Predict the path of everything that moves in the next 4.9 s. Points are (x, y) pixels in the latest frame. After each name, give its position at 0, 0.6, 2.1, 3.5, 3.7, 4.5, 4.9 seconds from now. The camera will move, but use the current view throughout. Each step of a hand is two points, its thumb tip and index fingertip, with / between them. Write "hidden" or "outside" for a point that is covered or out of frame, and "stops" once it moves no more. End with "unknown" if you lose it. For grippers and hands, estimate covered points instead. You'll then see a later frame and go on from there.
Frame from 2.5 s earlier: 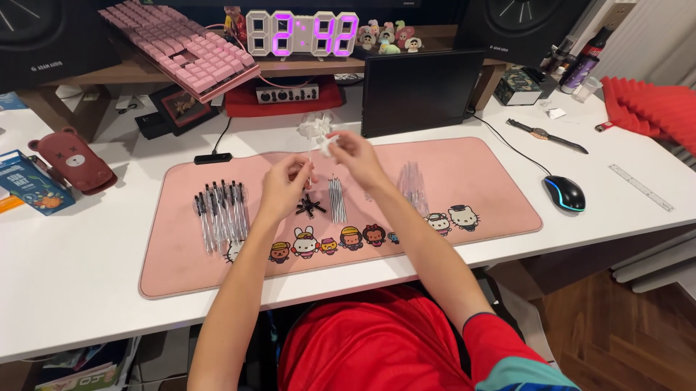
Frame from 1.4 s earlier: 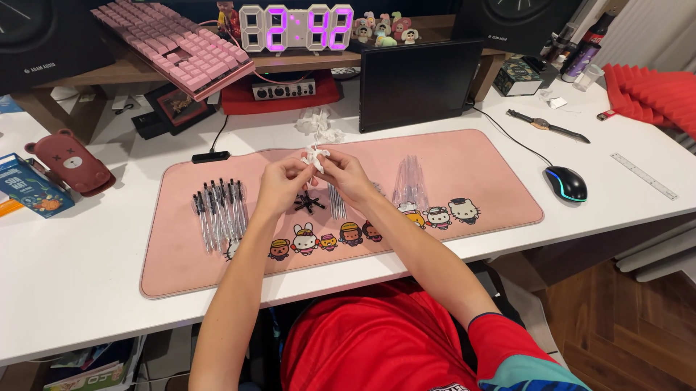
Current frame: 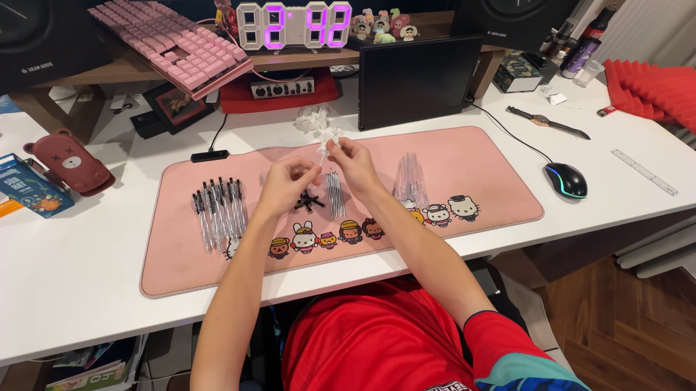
crumpled white tissue: (328, 140) (335, 137) (309, 175) (312, 175) (317, 167) (336, 128) (336, 128)
thin pen refill: (322, 160) (326, 155) (299, 155) (292, 154) (258, 138) (294, 150) (307, 144)
left hand: (319, 171)/(321, 172) (321, 175)/(323, 177) (304, 150)/(306, 149) (283, 139)/(287, 142) (254, 134)/(262, 133) (292, 144)/(296, 142) (285, 142)/(293, 144)
right hand: (326, 141)/(324, 144) (339, 130)/(337, 135) (305, 172)/(299, 167) (304, 173)/(307, 175) (311, 163)/(314, 160) (316, 157)/(314, 142) (328, 147)/(319, 142)

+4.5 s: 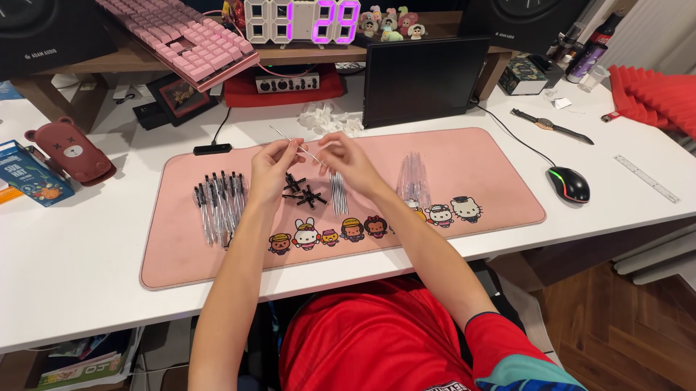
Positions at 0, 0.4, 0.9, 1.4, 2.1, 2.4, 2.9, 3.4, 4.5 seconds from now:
thin pen refill: (298, 147) (311, 142) (333, 143) (336, 146) (346, 137) (346, 138) (341, 144) (330, 152) (310, 164)
clear pen barrel: hidden hidden hidden (272, 176) (310, 165) (312, 170) (311, 176) (312, 175) (306, 172)
left hand: (296, 141)/(300, 139) (289, 138)/(297, 141) (275, 172)/(264, 165) (274, 171)/(260, 160) (312, 161)/(318, 159) (314, 164)/(319, 168) (317, 165)/(320, 171) (317, 167)/(322, 163) (310, 157)/(314, 154)
right hand: (320, 154)/(318, 140) (332, 145)/(323, 139) (357, 125)/(348, 126) (356, 127)/(350, 120) (371, 121)/(372, 115) (375, 120)/(374, 114) (365, 122)/(365, 116) (339, 136)/(337, 131) (324, 151)/(316, 137)

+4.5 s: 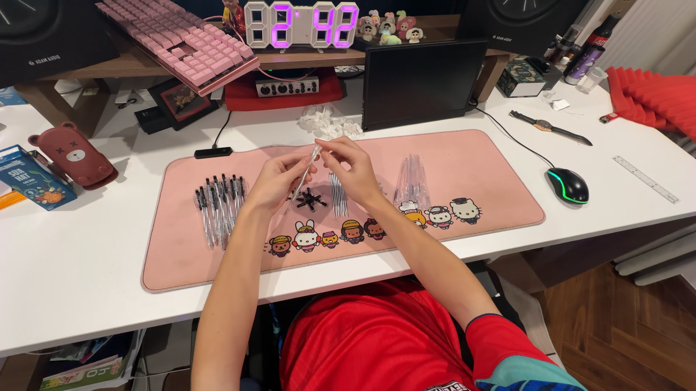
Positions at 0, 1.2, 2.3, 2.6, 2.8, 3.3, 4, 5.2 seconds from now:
crumpled white tissue: (344, 128) (344, 128) (344, 128) (344, 128) (344, 128) (344, 128) (345, 126) (317, 143)
clear pen barrel: (306, 174) (275, 165) hidden hidden hidden hidden hidden hidden
black pen clicker piece: hidden hidden (312, 185) (313, 180) (315, 173) (321, 167) (304, 148) (306, 147)
left hand: (310, 159)/(314, 156) (277, 167)/(272, 167) (312, 169)/(308, 173) (313, 169)/(311, 178) (312, 164)/(310, 177) (316, 176)/(316, 170) (305, 159)/(302, 156) (309, 153)/(308, 152)
right hand: (323, 153)/(316, 140) (333, 150)/(337, 155) (317, 196)/(317, 194) (315, 183)/(319, 188) (317, 172)/(318, 178) (323, 158)/(324, 164) (351, 131)/(350, 114) (329, 150)/(323, 131)

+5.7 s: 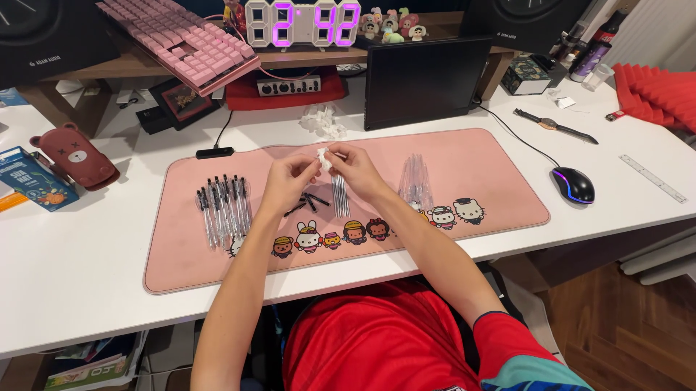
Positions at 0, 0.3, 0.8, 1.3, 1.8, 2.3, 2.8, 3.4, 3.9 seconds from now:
black pen clicker piece: (320, 161) (322, 158) (325, 154) (329, 150) (321, 143) (324, 156) (315, 167) (315, 166) (319, 164)
left hand: (321, 163)/(325, 166) (325, 171)/(325, 163) (321, 167)/(327, 164) (318, 160)/(324, 159) (312, 153)/(314, 148) (309, 152)/(312, 146) (309, 152)/(309, 151) (315, 155)/(311, 152) (316, 157)/(314, 154)
right hand: (326, 152)/(319, 152) (328, 150)/(328, 158) (328, 152)/(326, 153) (327, 153)/(328, 154) (331, 147)/(328, 145) (322, 162)/(324, 164) (322, 162)/(317, 165) (322, 164)/(313, 167) (325, 166)/(323, 170)

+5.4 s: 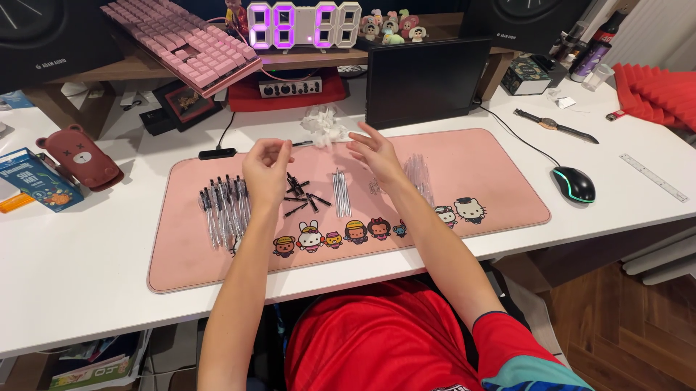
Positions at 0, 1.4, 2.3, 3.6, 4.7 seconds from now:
black pen clicker piece: (301, 143) (338, 163) (347, 143) (333, 157) (328, 147)
left hand: (289, 143)/(288, 143) (279, 184)/(268, 184) (329, 170)/(334, 167) (326, 171)/(331, 164) (325, 169)/(328, 163)
right hand: (348, 144)/(360, 124) (336, 149)/(335, 145) (358, 132)/(356, 126) (340, 145)/(338, 138) (326, 160)/(329, 133)

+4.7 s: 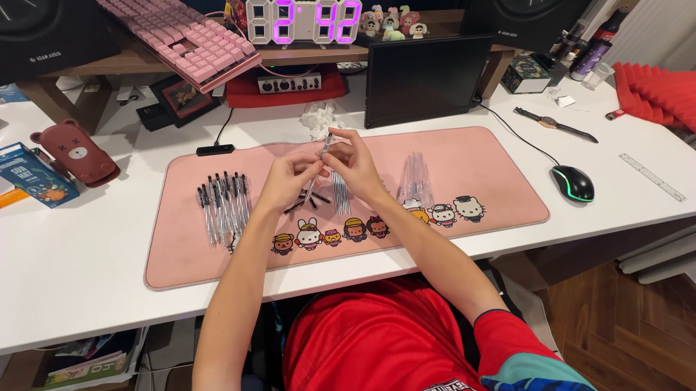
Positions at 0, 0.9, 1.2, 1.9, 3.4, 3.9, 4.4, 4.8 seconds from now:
clear pen barrel: (316, 173) (322, 173) (317, 174) (326, 156) (333, 143) (320, 152) (307, 170) (308, 176)
black pen clicker piece: (327, 142) (333, 140) (329, 140) (352, 131) (306, 151) (289, 156) (312, 136) (329, 150)
left hand: (324, 165)/(327, 159) (331, 168)/(332, 162) (326, 163)/(329, 157) (288, 133)/(329, 148) (281, 134)/(313, 143) (315, 156)/(317, 145) (309, 151)/(320, 155) (316, 157)/(324, 168)
right hand: (325, 156)/(328, 128) (326, 154)/(331, 125) (324, 155)/(329, 128) (343, 138)/(354, 114) (345, 135)/(345, 143) (329, 149)/(328, 151) (337, 142)/(321, 143) (331, 149)/(323, 150)

